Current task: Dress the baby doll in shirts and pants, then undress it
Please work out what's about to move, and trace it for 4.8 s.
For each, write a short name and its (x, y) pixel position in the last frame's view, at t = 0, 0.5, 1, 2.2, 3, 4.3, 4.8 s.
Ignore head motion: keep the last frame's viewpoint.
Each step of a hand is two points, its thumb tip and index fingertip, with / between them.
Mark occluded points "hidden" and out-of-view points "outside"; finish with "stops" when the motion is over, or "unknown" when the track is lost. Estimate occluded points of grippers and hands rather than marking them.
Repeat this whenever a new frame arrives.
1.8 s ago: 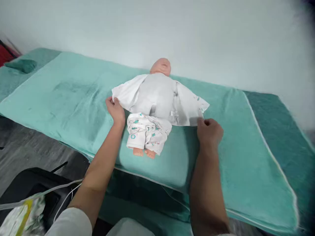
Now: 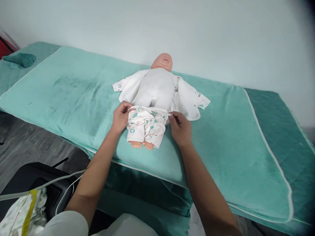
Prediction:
baby doll: (157, 88) (157, 88) (157, 88) (158, 88) (157, 82) stops
white printed baby pants: (147, 125) (152, 122) (152, 127) (152, 121) (150, 120) (148, 117) (150, 115)
left hand: (136, 108)/(132, 110) (136, 105)/(134, 109) (138, 125)/(141, 116) (142, 109)/(138, 106) (141, 101)/(139, 100) (142, 93)/(139, 95) (145, 91)/(142, 93)
right hand: (171, 116)/(168, 115) (176, 104)/(173, 109) (166, 118)/(169, 115) (167, 110)/(175, 101) (172, 104)/(173, 101) (165, 107)/(167, 105) (171, 97)/(171, 99)

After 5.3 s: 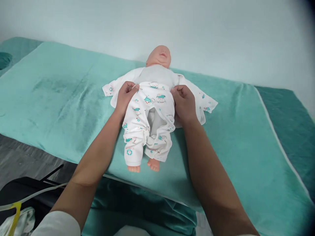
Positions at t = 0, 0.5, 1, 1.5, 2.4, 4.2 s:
white printed baby pants: (148, 119) (148, 117) (149, 119) (150, 115) (151, 113) (148, 112)
left hand: (141, 84)/(136, 89) (142, 77)/(138, 82) (143, 80)/(141, 81) (142, 69)/(140, 71) (137, 87)/(143, 78) (136, 95)/(141, 97)
right hand: (170, 89)/(173, 93) (168, 82)/(174, 90) (168, 84)/(171, 87) (168, 77)/(170, 82) (172, 86)/(167, 80) (165, 99)/(167, 103)

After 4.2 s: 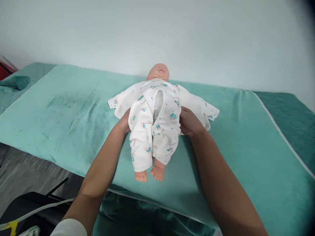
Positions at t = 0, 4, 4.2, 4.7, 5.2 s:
white printed baby pants: (153, 122) (157, 130) stops
right hand: (168, 110)/(170, 113) (175, 99)/(171, 104) (176, 98)/(169, 103) (176, 101)/(175, 101) unknown

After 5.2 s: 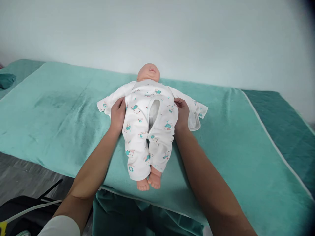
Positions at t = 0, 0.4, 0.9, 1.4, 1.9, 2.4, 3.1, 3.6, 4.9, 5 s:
white printed baby pants: (148, 129) (147, 129) (147, 129) (147, 128) (147, 126) (147, 125) (140, 136) (133, 147) (144, 137) (143, 138)
left hand: (127, 100)/(130, 100) (134, 86)/(135, 86) (141, 91)/(137, 91) (141, 87)/(137, 89) (138, 84)/(136, 84) (131, 99)/(135, 93) (131, 171)/(133, 167) (120, 179)/(121, 179) (159, 176)/(158, 171) (156, 174)/(157, 173)

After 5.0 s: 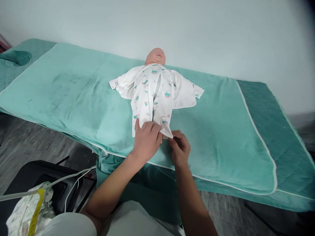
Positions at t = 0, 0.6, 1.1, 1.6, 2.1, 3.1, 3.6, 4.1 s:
white printed baby shirt: (183, 89) (183, 89) (183, 89) (183, 89) (183, 89) (181, 90) (169, 79) (165, 85)
left hand: (159, 131)/(160, 131) (151, 139)/(155, 139) (133, 104)/(136, 101) (146, 99)/(146, 97) (145, 101)/(144, 95) (118, 97)/(118, 93) (120, 97)/(117, 91) (121, 97)/(115, 87)
right hand: (168, 137)/(168, 137) (166, 143)/(166, 144) (165, 111)/(162, 104) (162, 107)/(161, 103) (161, 111)/(161, 110) (188, 102)/(194, 102) (170, 87)/(173, 88) (172, 85)/(171, 86)

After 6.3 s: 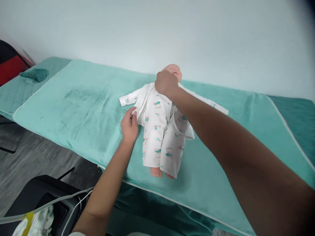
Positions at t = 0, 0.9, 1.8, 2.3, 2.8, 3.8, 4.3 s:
white printed baby shirt: (175, 110) (169, 99) (171, 103) (171, 102) (171, 106) stops
left hand: (135, 113)/(136, 109) (169, 118)/(177, 119) (166, 125)/(173, 130) (167, 123)/(172, 123) (175, 80)/(175, 83) stops
right hand: (158, 84)/(157, 84) (183, 89)/(177, 89) (177, 84)/(181, 86) (182, 83)/(182, 86) (183, 84)/(183, 87) (181, 85)/(181, 84) (178, 86)/(177, 86)

